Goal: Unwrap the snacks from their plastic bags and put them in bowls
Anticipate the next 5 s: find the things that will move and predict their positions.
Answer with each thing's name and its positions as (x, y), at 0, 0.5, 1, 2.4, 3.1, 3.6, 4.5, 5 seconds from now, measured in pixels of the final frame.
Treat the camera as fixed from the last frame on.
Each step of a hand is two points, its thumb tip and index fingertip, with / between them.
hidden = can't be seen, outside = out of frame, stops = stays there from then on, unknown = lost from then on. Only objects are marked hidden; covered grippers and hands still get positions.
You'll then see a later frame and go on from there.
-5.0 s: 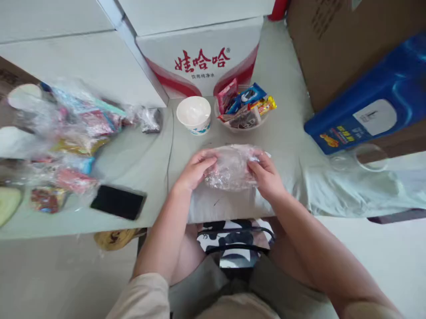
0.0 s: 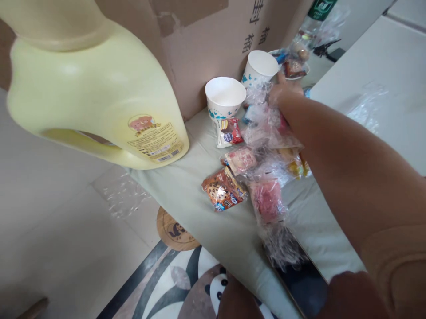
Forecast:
white rectangular bowl: (290, 66) (291, 74) (306, 22) outside outside stops
right hand: (271, 98)/(281, 95) (278, 79)/(276, 98) (295, 55)/(292, 60) outside outside outside outside outside

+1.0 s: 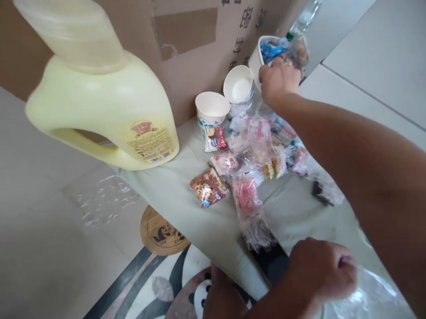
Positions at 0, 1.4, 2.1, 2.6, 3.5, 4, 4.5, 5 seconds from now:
white rectangular bowl: (273, 60) outside outside stops
right hand: (265, 83)/(263, 87) outside outside outside outside outside outside outside

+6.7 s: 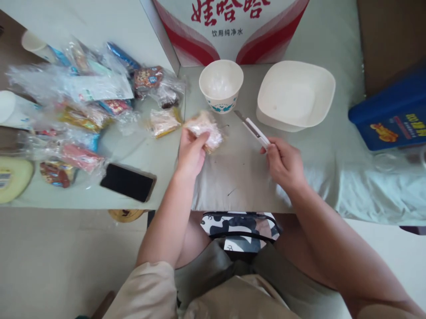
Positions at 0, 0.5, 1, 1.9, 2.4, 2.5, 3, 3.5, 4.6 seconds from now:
white utility knife: (256, 132) (260, 141) (266, 141) stops
yellow snack packet: (204, 130) (212, 136) (228, 144) (223, 156) (220, 163) (221, 162) (237, 148) (246, 155) (241, 155)
clear plastic wrap: (204, 130) (212, 135) (227, 143) (223, 155) (226, 163) (227, 164) (244, 148) (243, 161) (238, 159)
left hand: (210, 132)/(197, 121) (208, 128)/(197, 117) (222, 141)/(220, 138) (199, 125)/(193, 139) unknown
right hand: (266, 145)/(258, 151) (269, 152)/(264, 143) (255, 160)/(248, 151) (254, 162)/(252, 164) (252, 171)/(249, 158) (249, 170)/(245, 166) (293, 145)/(298, 132) (255, 163)/(251, 143) (258, 156)/(251, 143)

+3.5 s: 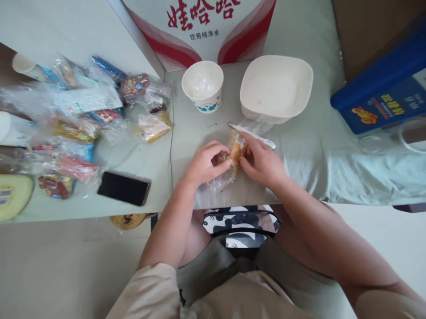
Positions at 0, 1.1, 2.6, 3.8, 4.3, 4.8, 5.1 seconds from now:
yellow snack packet: (234, 151) (230, 151) (230, 156) (226, 159) (228, 163) stops
clear plastic wrap: (232, 157) (227, 156) (231, 153) (228, 156) (224, 167) (225, 164) (227, 164)
left hand: (229, 161)/(230, 155) (218, 153)/(221, 154) (217, 152)/(221, 152) (223, 153)/(222, 156) (219, 161)/(212, 170) (228, 155)/(215, 167) (229, 151)/(217, 159)
right hand: (244, 158)/(238, 139) (247, 151)/(240, 139) (243, 156)/(242, 157) (241, 158)/(233, 154) (242, 159)/(239, 161) (240, 157)/(236, 159) (243, 159)/(240, 163)

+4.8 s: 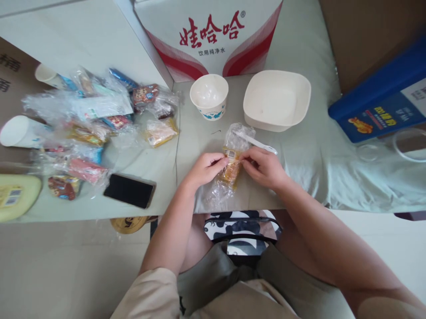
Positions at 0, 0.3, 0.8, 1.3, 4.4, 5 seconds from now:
yellow snack packet: (230, 167) (233, 167) (232, 168) (214, 155) (255, 149) (255, 150)
clear plastic wrap: (229, 168) (231, 168) (232, 173) (226, 163) (243, 154) (236, 153)
left hand: (232, 159)/(219, 171) (233, 156)/(221, 163) (235, 153)/(221, 166) (205, 138)/(198, 151) (228, 168)/(235, 160) (219, 147)/(220, 154)
right hand: (243, 161)/(239, 164) (247, 164)/(244, 168) (239, 167)/(228, 160) (266, 153)/(259, 156) (258, 143)/(253, 140) (260, 142)/(257, 143)

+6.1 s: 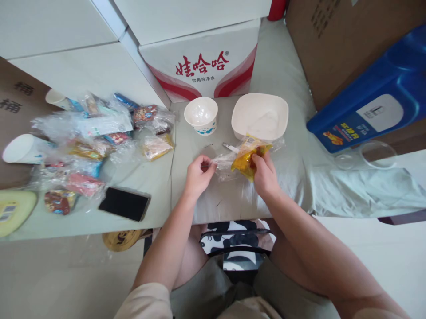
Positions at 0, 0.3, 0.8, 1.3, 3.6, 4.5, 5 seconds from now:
yellow snack packet: (249, 158) (250, 157) (249, 158) (250, 159) (246, 162) (252, 112) (252, 112)
clear plastic wrap: (230, 162) (230, 163) (229, 163) (229, 163) (222, 166) (216, 156) (211, 182)
left hand: (215, 164)/(212, 165) (209, 166)/(211, 168) (212, 169)/(211, 169) (217, 167)/(214, 170) (206, 170)/(201, 175) (197, 166)/(193, 171) (188, 177)/(199, 181)
right hand: (252, 154)/(250, 152) (253, 154)/(250, 155) (252, 155)/(252, 155) (253, 156)/(253, 157) (249, 155)/(248, 157) (263, 143)/(270, 128) (234, 177)/(227, 158)

